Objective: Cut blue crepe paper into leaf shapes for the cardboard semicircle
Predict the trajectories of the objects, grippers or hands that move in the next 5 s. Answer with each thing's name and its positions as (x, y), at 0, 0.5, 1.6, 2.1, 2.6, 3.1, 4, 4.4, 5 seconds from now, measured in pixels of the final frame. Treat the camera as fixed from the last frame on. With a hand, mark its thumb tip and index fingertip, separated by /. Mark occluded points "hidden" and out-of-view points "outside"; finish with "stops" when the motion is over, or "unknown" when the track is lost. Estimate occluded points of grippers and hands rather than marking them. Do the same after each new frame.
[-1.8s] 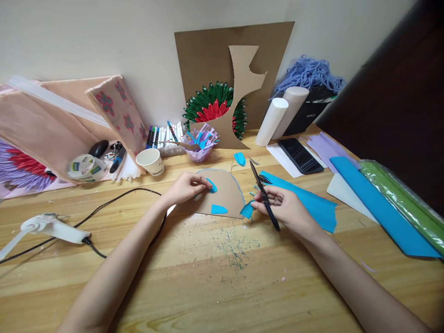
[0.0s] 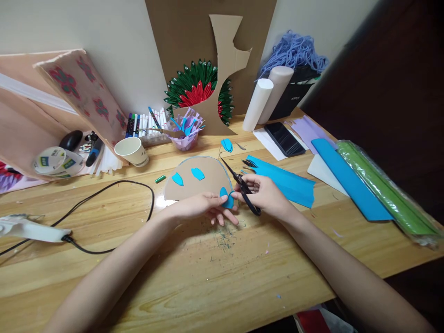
black scissors: (242, 188) (243, 186) (246, 181) (248, 180) (243, 184) (249, 182) (263, 191) (237, 200) (249, 189)
blue crepe paper leaf: (223, 193) (226, 198) (230, 194) (230, 194) (230, 196) (227, 186) (218, 180) (209, 172) (195, 161)
left hand: (233, 198)/(240, 216) (238, 205)/(248, 225) (235, 205)/(233, 214) (232, 195)/(229, 197) (231, 196)/(231, 200) (229, 186)/(227, 187) (219, 183)/(217, 184) (215, 175)/(209, 181) (201, 164)/(197, 170)
right hand: (230, 197)/(236, 191) (229, 200)/(235, 191) (229, 193)/(237, 186) (230, 193)/(237, 184) (228, 194)/(234, 187) (230, 193)/(236, 186) (244, 209)/(246, 184) (251, 204)/(234, 219) (240, 192)/(243, 202)

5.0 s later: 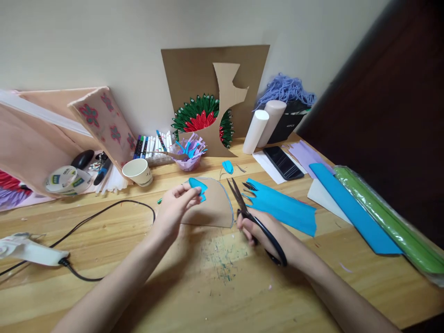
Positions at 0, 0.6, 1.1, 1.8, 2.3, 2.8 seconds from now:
black scissors: (248, 219) (269, 200) stops
blue crepe paper leaf: (198, 187) (214, 211) (213, 211) (212, 211) (212, 210) (212, 206)
small stack of blue paper leaves: (228, 166) (228, 166) (225, 160) (222, 164) (218, 162) (233, 155)
left hand: (204, 190)/(200, 195) (214, 215)/(209, 216) (214, 214)/(210, 213) (215, 213)/(209, 211) (214, 213)/(209, 212) (213, 209)/(210, 207)
right hand: (241, 220)/(244, 229) (264, 180)/(262, 179) (232, 165)/(228, 166) (221, 163)/(227, 164) (225, 168)/(221, 166) (240, 155)/(241, 159)

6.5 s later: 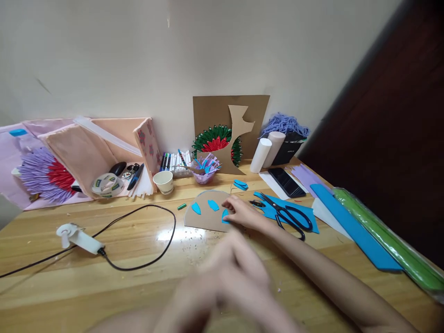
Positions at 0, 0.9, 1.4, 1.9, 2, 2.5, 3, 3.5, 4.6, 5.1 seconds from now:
blue crepe paper leaf: (225, 216) (235, 202) (246, 202) (251, 207) (251, 206) (250, 207) (252, 210) stops
left hand: (220, 271)/(239, 261) (234, 200)/(235, 201) (245, 201)/(245, 196) (248, 206)/(249, 205) (248, 205)/(250, 204) (248, 206)/(252, 206) (250, 211)/(252, 211) (247, 212)/(250, 211) (253, 213)/(255, 221) (250, 213)/(252, 220)
right hand: (225, 217)/(224, 208) (241, 196)/(244, 196) (249, 199)/(250, 197) (254, 202)/(254, 201) (254, 202)/(253, 201) (253, 207)/(251, 204) (255, 211)/(254, 211) (258, 209)/(256, 207) (255, 211)/(254, 210) (255, 211)/(252, 211)

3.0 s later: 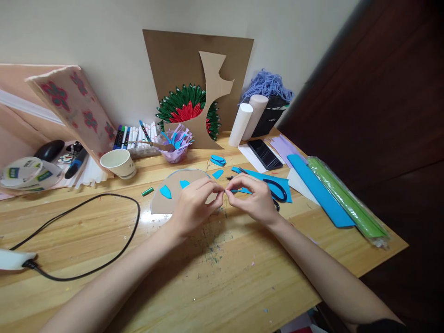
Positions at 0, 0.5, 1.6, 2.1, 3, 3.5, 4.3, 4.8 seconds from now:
left hand: (222, 193)/(225, 193) (220, 194)/(223, 193) (227, 195)/(228, 203) (223, 194)/(226, 202) (223, 192)/(226, 198) (224, 194)/(231, 193) (226, 190)/(227, 194) (222, 192)/(225, 187)

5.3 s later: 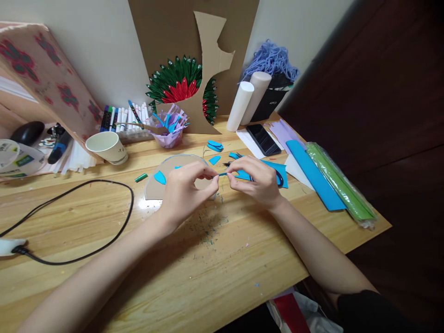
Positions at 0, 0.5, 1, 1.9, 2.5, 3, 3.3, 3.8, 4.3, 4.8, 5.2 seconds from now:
left hand: (216, 178)/(217, 180) (215, 176)/(217, 178) (223, 181)/(221, 184) (221, 180)/(223, 182) (216, 175)/(216, 180) (217, 176)/(217, 181) (218, 175)/(219, 183) (220, 180)/(219, 181) (220, 180)/(222, 172) (222, 178)/(217, 164) (222, 180)/(216, 166)
right hand: (230, 174)/(228, 175) (231, 173)/(228, 170) (228, 178)/(223, 178) (227, 178)/(226, 177) (236, 170)/(237, 172) (231, 174)/(228, 172) (228, 179)/(222, 175) (227, 178)/(223, 177) (227, 178)/(224, 181) (227, 178)/(221, 178) (226, 180)/(219, 179)

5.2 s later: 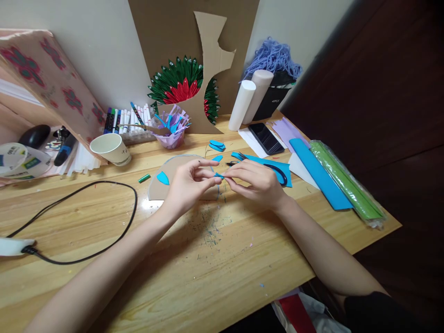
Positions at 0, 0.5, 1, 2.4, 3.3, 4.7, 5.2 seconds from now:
left hand: (225, 180)/(219, 166) (222, 179)/(227, 174) (221, 179)/(224, 179) (223, 177)/(222, 182) (224, 183)/(225, 188) (223, 180)/(223, 181) (224, 183)/(225, 185)
right hand: (229, 180)/(221, 179) (229, 181)/(225, 179) (228, 181)/(224, 179) (230, 178)/(227, 175) (229, 183)/(225, 184) (225, 176)/(224, 175) (224, 178)/(223, 171)

